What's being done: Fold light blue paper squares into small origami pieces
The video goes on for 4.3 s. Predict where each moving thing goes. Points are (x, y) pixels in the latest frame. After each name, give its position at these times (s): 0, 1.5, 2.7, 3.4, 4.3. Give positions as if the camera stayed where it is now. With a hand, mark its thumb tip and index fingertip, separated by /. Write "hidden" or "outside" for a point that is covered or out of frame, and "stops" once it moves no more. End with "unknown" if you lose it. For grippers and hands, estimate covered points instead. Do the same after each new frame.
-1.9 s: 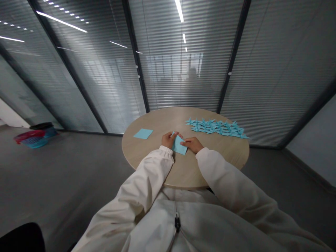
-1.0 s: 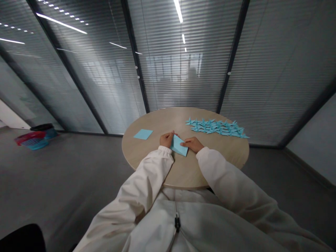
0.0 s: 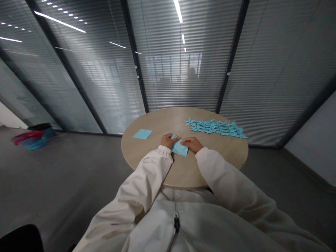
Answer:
partly folded light blue paper: (180, 147) (179, 143) (184, 140) (185, 143) (182, 134)
left hand: (182, 138)/(177, 140) (179, 134)/(176, 135) (178, 132)/(179, 135) (184, 139)/(182, 142) (180, 135)/(180, 136)
right hand: (181, 143)/(183, 146) (184, 139)/(184, 141) (192, 133)/(191, 134) (189, 133)/(187, 133) (185, 137)/(185, 138)

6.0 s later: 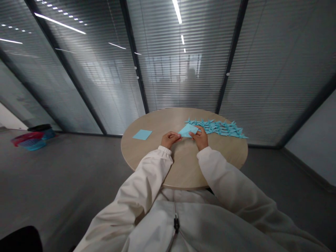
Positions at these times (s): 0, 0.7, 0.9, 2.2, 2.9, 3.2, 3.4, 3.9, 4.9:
partly folded light blue paper: (188, 131) (185, 132) (183, 135) (183, 141) (183, 143) (182, 143) (181, 143) (183, 142) (182, 140)
left hand: (180, 136)/(178, 136) (179, 135)/(173, 132) (176, 133)/(171, 128) (182, 137)/(179, 136) (176, 133)/(176, 133) (176, 132)/(175, 134) (174, 131)/(174, 135) (178, 133)/(177, 136) (180, 136)/(179, 139)
right hand: (190, 132)/(194, 127) (187, 135)/(191, 127) (184, 139)/(188, 131) (181, 142)/(183, 140) (181, 145)/(182, 143) (180, 145)/(182, 143) (180, 145)/(181, 143) (181, 143)/(182, 139) (181, 144)/(181, 142)

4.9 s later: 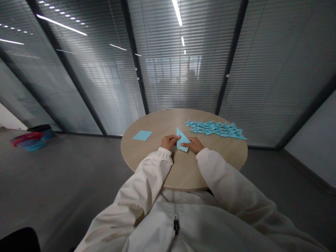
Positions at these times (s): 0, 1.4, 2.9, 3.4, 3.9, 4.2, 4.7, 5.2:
right hand: (181, 145)/(181, 143) (184, 138)/(185, 143) (185, 137)/(186, 141) (185, 136)/(187, 142) (187, 135)/(188, 141) (187, 134)/(188, 140) (186, 136)/(187, 141) (182, 143)/(182, 143)

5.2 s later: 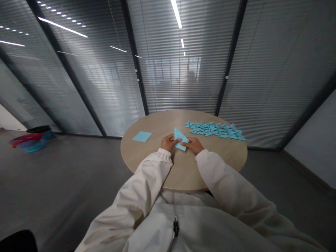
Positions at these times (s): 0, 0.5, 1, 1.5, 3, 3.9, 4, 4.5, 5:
left hand: (182, 140)/(179, 140) (184, 141)/(180, 139) (175, 134)/(171, 134) (173, 133)/(171, 135) (184, 143)/(182, 132) (178, 138)/(179, 137) (180, 141)/(182, 139) (181, 140)/(177, 145) (176, 136)/(176, 138)
right hand: (181, 144)/(181, 144) (182, 144)/(181, 144) (181, 148)/(181, 148) (180, 149)/(180, 149) (185, 136)/(184, 142) (184, 138)/(185, 142) (184, 139)/(186, 138) (188, 141)/(187, 135) (186, 139)/(186, 138)

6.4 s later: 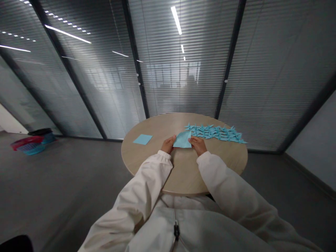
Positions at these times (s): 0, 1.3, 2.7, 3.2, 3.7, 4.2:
partly folded light blue paper: (183, 140) (183, 139) (183, 139) (184, 137) (180, 141) (182, 148)
left hand: (176, 136)/(178, 141) (181, 142)/(179, 139) (185, 147)/(185, 143) (181, 142)/(179, 141) (173, 135)/(171, 140) (178, 137)/(176, 142)
right hand: (188, 139)/(188, 140) (188, 140)/(189, 137) (186, 142)/(187, 140) (190, 139)/(195, 131) (185, 142)/(185, 139) (185, 143)/(181, 140)

